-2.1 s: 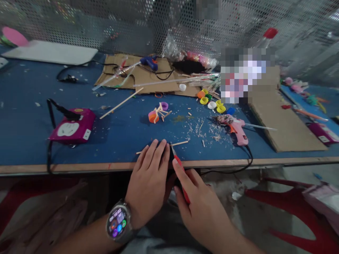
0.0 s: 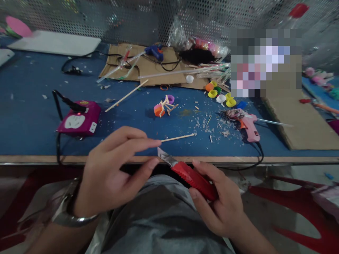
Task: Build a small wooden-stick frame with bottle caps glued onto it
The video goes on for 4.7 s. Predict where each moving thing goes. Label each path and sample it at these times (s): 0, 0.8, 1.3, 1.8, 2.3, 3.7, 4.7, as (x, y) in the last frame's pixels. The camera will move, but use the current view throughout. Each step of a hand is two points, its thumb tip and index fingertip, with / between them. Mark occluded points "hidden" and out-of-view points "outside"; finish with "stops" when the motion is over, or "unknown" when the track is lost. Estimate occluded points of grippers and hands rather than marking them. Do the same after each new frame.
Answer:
red utility knife: (189, 176) (188, 175) (185, 171) (183, 168) (183, 168) (179, 165) (177, 164)
left hand: (152, 154)/(159, 144) (160, 156)/(164, 158) (157, 156)/(165, 154) (161, 153)/(167, 150) (159, 150)/(167, 142) (156, 148)/(163, 145) (155, 147)/(161, 145)
right hand: (192, 190)/(192, 164) (188, 183)/(187, 164) (188, 179)/(183, 161) (188, 179)/(183, 160) (188, 175)/(181, 158) (183, 169)/(178, 154) (181, 169)/(175, 153)

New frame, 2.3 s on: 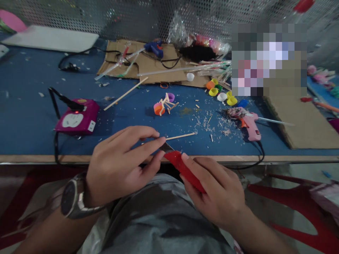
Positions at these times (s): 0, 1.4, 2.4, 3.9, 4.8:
red utility knife: (183, 168) (179, 164) (177, 163) (178, 164) (190, 157)
left hand: (159, 150)/(167, 142) (156, 147)/(163, 144) (155, 146)/(161, 144) (157, 154)/(160, 156) (152, 141)/(157, 144)
right hand: (188, 174)/(181, 157) (183, 169)/(178, 153) (181, 169)/(176, 153) (181, 170)/(175, 153) (191, 168)/(187, 148)

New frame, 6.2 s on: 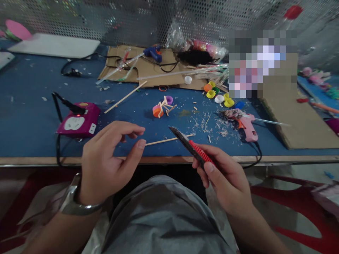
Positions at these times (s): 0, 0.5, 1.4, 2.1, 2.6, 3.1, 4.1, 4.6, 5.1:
red utility knife: (196, 151) (181, 158) (175, 162) (177, 156) (174, 133) (170, 123) (169, 131) (166, 133) (166, 134)
left hand: (141, 140)/(144, 133) (173, 162)/(173, 147) (181, 167)/(174, 161) (185, 159)/(174, 156) (188, 135)/(175, 130) (172, 123)/(164, 118) (175, 137)/(173, 120) (176, 142)/(175, 127) (174, 145)/(175, 130)
right hand: (204, 162)/(196, 147) (187, 170)/(185, 158) (186, 164)/(180, 170) (187, 159)/(183, 167) (184, 136)/(185, 144) (174, 143)/(176, 128) (179, 147)/(176, 135) (180, 156)/(176, 140) (179, 159)/(175, 142)

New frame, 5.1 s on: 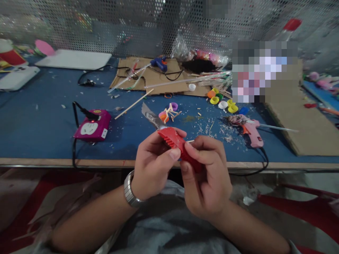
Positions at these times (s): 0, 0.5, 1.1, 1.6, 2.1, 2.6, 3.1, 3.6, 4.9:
red utility knife: (174, 140) (172, 141) (173, 142) (181, 141) (181, 147) (181, 148) (181, 146) (178, 151) (180, 140)
left hand: (181, 149)/(181, 136) (182, 149)/(180, 138) (183, 147)/(181, 138) (169, 154)/(181, 146) (170, 152)/(185, 152) (171, 148)/(178, 148) (169, 147)/(177, 144) (169, 140)/(170, 149) (125, 122)/(136, 122)
right hand: (185, 163)/(182, 147) (184, 163)/(179, 148) (185, 163)/(181, 148) (191, 155)/(187, 145) (189, 157)/(182, 149) (190, 157)/(183, 150) (189, 156)/(182, 148) (187, 158)/(179, 154) (190, 152)/(187, 154)

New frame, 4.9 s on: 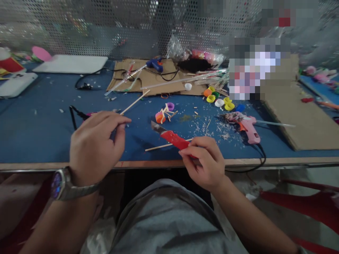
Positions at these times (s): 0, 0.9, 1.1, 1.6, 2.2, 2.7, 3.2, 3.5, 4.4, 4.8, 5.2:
red utility knife: (176, 140) (177, 145) (178, 140) (180, 137) (182, 139) (183, 139) (183, 139) (184, 139) (181, 142) stops
left hand: (121, 124)/(132, 123) (164, 137)/(169, 140) (165, 138)/(168, 142) (115, 118)/(110, 132) (175, 142)/(177, 133) (174, 139)/(175, 141) (174, 139)/(175, 141) (172, 139)/(176, 135) (173, 140)/(178, 136) (169, 138)/(180, 136) (173, 139)/(179, 135)
right hand: (187, 151)/(183, 153) (184, 153)/(177, 157) (187, 150)/(181, 153) (188, 148)/(186, 150) (188, 148)/(186, 150) (190, 148)/(185, 153) (190, 149)/(185, 153) (189, 149)/(185, 152) (188, 149)/(182, 156) (188, 151)/(182, 156) (188, 149)/(182, 153)

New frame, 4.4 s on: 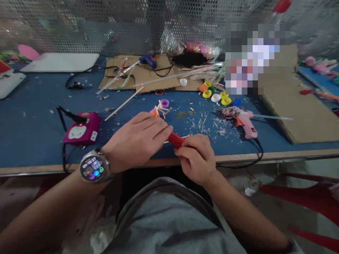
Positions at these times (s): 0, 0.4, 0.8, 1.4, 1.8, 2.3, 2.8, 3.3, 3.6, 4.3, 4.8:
left hand: (166, 138)/(172, 134) (162, 136)/(174, 134) (166, 138)/(172, 133) (164, 137)/(168, 131) (160, 136)/(168, 132) (163, 139)/(168, 135) (163, 137)/(167, 136) (169, 145)/(166, 140) (169, 143)/(165, 140) (154, 134)/(164, 131) (166, 137)/(167, 138)
right hand: (183, 147)/(176, 155) (182, 149)/(176, 155) (182, 148)/(175, 152) (174, 146)/(170, 139) (175, 147)/(170, 141) (174, 148)/(169, 142) (175, 146)/(171, 141) stops

